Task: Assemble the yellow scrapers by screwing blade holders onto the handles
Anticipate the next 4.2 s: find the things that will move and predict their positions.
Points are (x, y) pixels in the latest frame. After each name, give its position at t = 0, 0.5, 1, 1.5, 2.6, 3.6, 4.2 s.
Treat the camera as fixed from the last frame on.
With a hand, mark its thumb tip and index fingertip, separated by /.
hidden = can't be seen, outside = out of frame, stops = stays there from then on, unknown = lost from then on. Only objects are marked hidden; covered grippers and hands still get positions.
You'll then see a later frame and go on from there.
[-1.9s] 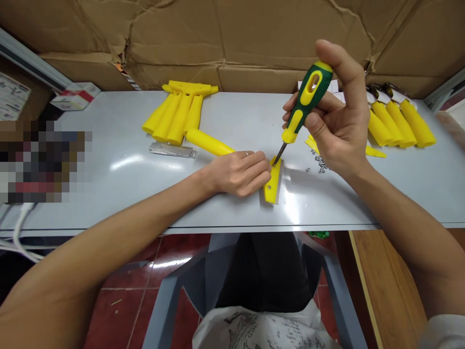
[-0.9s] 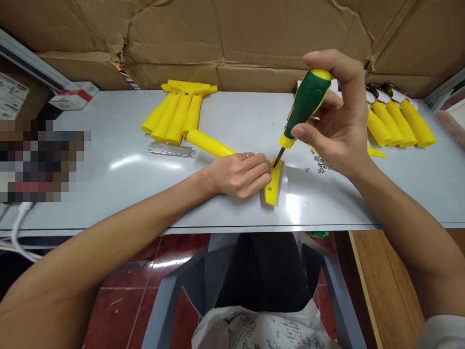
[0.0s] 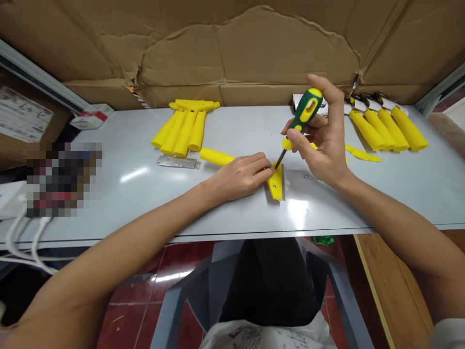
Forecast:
green and yellow screwdriver: (297, 126) (312, 118) (296, 125) (290, 127) stops
yellow scraper with blade: (240, 165) (244, 168) (247, 171) stops
left hand: (267, 172)/(268, 176) (258, 175)/(269, 171) (261, 177)/(270, 177) (261, 177)/(270, 178) (72, 203)/(57, 192) (56, 158)/(50, 156) (55, 168)/(46, 162)
right hand: (284, 136)/(304, 81) (314, 108)/(335, 66) (300, 122)/(312, 79) (289, 131)/(303, 86) (284, 138)/(300, 89) stops

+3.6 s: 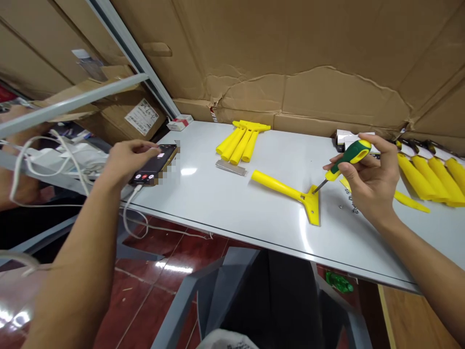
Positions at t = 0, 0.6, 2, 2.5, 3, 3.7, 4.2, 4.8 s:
yellow scraper with blade: (288, 191) (288, 191) (288, 191) (288, 191) (288, 191) (289, 182) (290, 179) (294, 179)
left hand: (157, 149)/(152, 147) (154, 156)/(148, 150) (156, 167)/(151, 150) (148, 164)/(149, 147) (154, 148)/(149, 146) (292, 186)/(297, 182) (293, 183)/(299, 177) (294, 183)/(300, 178)
right hand: (332, 170)/(358, 137) (330, 171)/(360, 136) (332, 170)/(358, 137) (333, 169)/(358, 137) (331, 170)/(358, 137) (343, 169)/(359, 136) (332, 166)/(361, 134) (336, 165)/(381, 121)

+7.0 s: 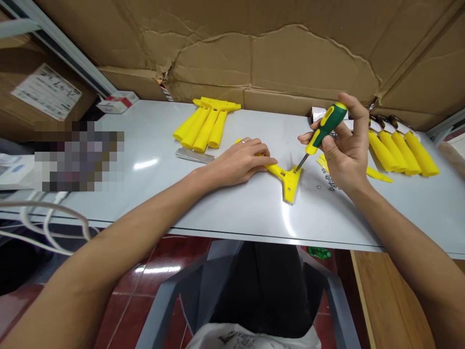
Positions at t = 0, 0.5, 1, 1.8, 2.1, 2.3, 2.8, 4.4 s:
green and yellow screwdriver: (318, 138) (323, 137) (320, 138) (319, 139) (315, 139) (308, 141) (313, 141) (315, 140)
left hand: (267, 166)/(277, 163) (266, 165)/(275, 164) (267, 166)/(276, 164) (267, 169)/(275, 166) (268, 170)/(274, 167) (269, 172)/(274, 168) (273, 178)/(271, 169) (268, 170)/(272, 163)
right hand: (328, 140)/(342, 99) (326, 142)/(343, 98) (324, 145)/(336, 103) (309, 148)/(330, 109) (307, 150)/(330, 101) (308, 146)/(331, 97) (298, 157)/(333, 96) (311, 148)/(327, 99)

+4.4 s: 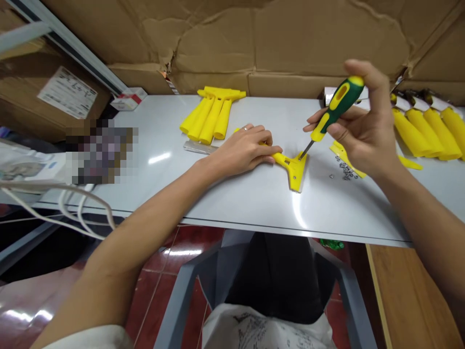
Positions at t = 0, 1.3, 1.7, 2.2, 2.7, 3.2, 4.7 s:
green and yellow screwdriver: (328, 116) hidden (313, 155) (322, 160) stops
yellow scraper with blade: (272, 154) (268, 140) (260, 120) (259, 117) (260, 115) (231, 115) (261, 114)
black and white cardboard sleeve: hidden hidden (353, 109) (351, 109) (355, 110) (357, 114) (319, 115)
left hand: (276, 158)/(280, 151) (271, 146)/(269, 139) (265, 125)/(259, 119) (257, 122)/(270, 101) (259, 125)/(273, 95) (245, 97)/(243, 91) (237, 91)/(238, 96)

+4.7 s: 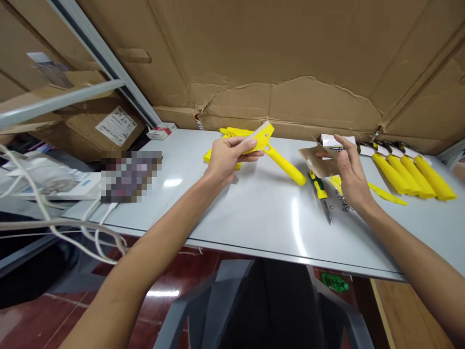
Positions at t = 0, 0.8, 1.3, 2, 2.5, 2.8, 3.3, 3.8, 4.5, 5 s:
yellow scraper with blade: (275, 155) (280, 142) (285, 150) (304, 162) (319, 175) (327, 183) (334, 185) (326, 177) (339, 157) (389, 169)
black and white cardboard sleeve: (320, 160) (320, 157) (319, 155) (321, 167) (300, 171) (299, 179) (307, 173) (299, 161) (315, 138) (385, 146)
left hand: (259, 139)/(258, 141) (247, 138)/(237, 143) (262, 141)/(246, 150) (278, 160)/(269, 149) (290, 177)/(273, 168) (294, 184)/(283, 179) (296, 187)/(297, 163) (288, 165)/(281, 157) (278, 156)/(274, 149) (271, 161)/(274, 156)

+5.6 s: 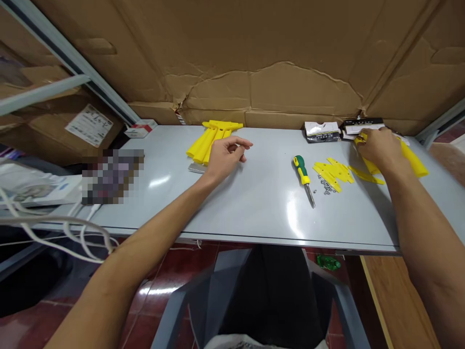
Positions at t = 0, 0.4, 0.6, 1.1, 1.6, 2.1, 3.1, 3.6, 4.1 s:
yellow scraper with blade: (368, 155) (374, 146) stops
yellow scraper handle: (215, 140) (215, 140) (213, 136) (213, 143) (219, 137) (265, 133) (285, 176) (262, 187) (262, 187)
left hand: (246, 148)/(252, 147) (226, 144)/(220, 133) (227, 145)/(221, 134) (227, 140)/(226, 143) (218, 141)/(225, 131) (244, 149)/(259, 144) (231, 152)/(222, 138) (224, 153)/(218, 139) (206, 140)/(193, 143)
right hand: (360, 144)/(363, 135) (351, 134)/(355, 123) (326, 143)/(324, 135) (310, 152)/(307, 151) (310, 151)/(305, 151) (309, 138)/(302, 133) (304, 149)/(308, 145) (286, 175)/(281, 166) (283, 177)/(274, 174)

